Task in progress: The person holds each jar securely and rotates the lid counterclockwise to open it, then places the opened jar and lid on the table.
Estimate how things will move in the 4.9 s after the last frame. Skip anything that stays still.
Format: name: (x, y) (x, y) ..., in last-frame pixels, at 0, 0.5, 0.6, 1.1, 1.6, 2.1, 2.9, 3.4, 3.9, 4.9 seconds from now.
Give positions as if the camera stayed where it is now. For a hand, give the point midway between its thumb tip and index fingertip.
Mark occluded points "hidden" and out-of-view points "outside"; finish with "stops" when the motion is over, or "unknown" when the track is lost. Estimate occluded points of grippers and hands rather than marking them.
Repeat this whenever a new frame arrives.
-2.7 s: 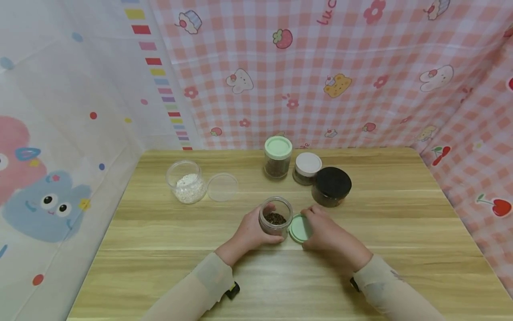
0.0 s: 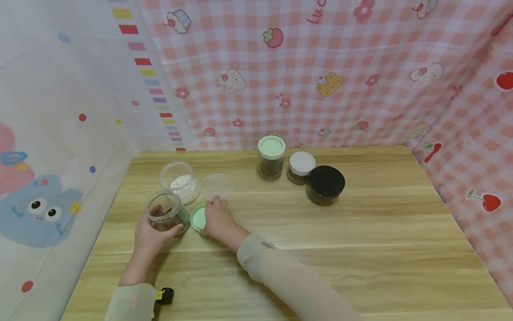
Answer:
tall clear jar of dark tea: (271, 166) (271, 166) (271, 166) (271, 166) (271, 166) (271, 166) (271, 167) (270, 173) (269, 192) (273, 229)
mint green lid: (272, 147) (272, 147) (272, 147) (272, 147) (272, 147) (272, 147) (271, 147) (270, 152) (269, 171) (273, 208)
left hand: (174, 212) (171, 211) (172, 211) (148, 195) (212, 180) (252, 169) (265, 152) (264, 159) (262, 177) (264, 214)
right hand: (206, 218) (205, 216) (204, 216) (231, 201) (276, 178) (289, 155) (275, 152) (273, 159) (274, 178) (278, 212)

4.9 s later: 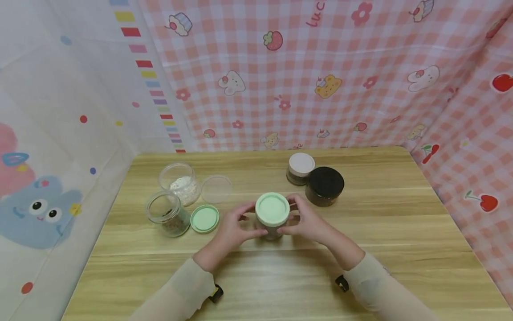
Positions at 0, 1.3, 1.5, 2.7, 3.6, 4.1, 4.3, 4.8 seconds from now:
left hand: (263, 214) (273, 214) stops
right hand: (277, 212) (261, 206) (262, 213) (260, 209) (259, 209) (259, 211) stops

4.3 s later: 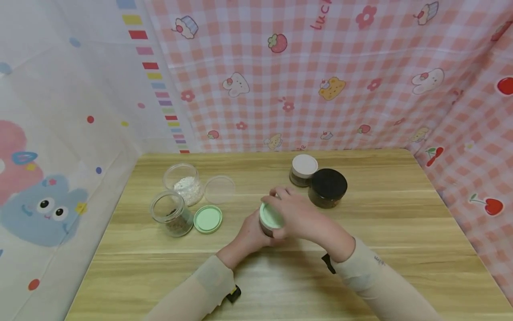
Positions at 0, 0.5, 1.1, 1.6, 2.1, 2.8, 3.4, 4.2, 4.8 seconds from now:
tall clear jar of dark tea: (268, 231) (268, 230) (265, 229) (268, 230) (275, 219) stops
mint green lid: (270, 216) (270, 216) (270, 214) (270, 213) (303, 192) (305, 226) (307, 231) (303, 230) (301, 228)
right hand: (265, 214) (264, 215) (263, 212) (266, 212) (296, 191) (302, 220) (305, 228) (300, 226) (297, 225)

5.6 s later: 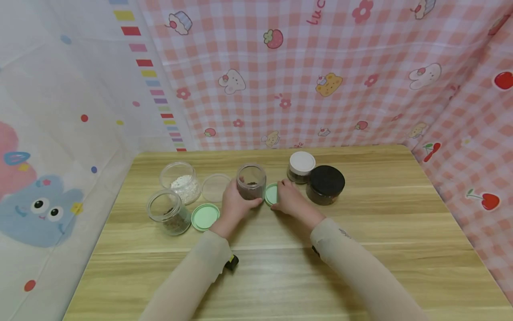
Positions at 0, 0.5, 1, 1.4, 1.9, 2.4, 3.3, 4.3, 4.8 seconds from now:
tall clear jar of dark tea: (251, 182) (247, 170) stops
mint green lid: (272, 195) (268, 183) (268, 183) (269, 183) stops
wide squat jar of tea: (322, 197) (322, 197) (322, 197) (322, 197) (322, 197) (322, 197) (323, 197) (315, 217) (282, 239)
black round lid: (327, 180) (327, 180) (327, 180) (327, 180) (327, 180) (327, 180) (326, 179) (316, 197) (285, 217)
left hand: (252, 188) (248, 175) (248, 174) (246, 171) (244, 169) (291, 187) (306, 182) (302, 202) (272, 221)
right hand: (272, 193) (269, 182) (269, 180) (268, 181) (284, 194) (333, 194) (331, 185) (319, 207) (291, 225)

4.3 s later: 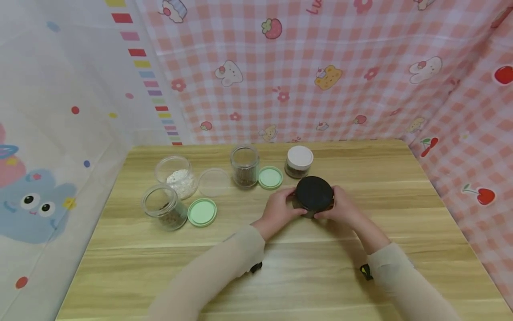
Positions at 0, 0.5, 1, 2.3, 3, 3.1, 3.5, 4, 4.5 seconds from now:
wide squat jar of tea: (313, 212) (279, 234) (276, 238) hidden hidden hidden hidden hidden hidden
black round lid: (314, 193) (283, 213) (277, 216) (272, 219) stops
left hand: (299, 197) (270, 217) (263, 220) (274, 216) stops
right hand: (317, 202) (289, 221) (282, 218) (266, 215) stops

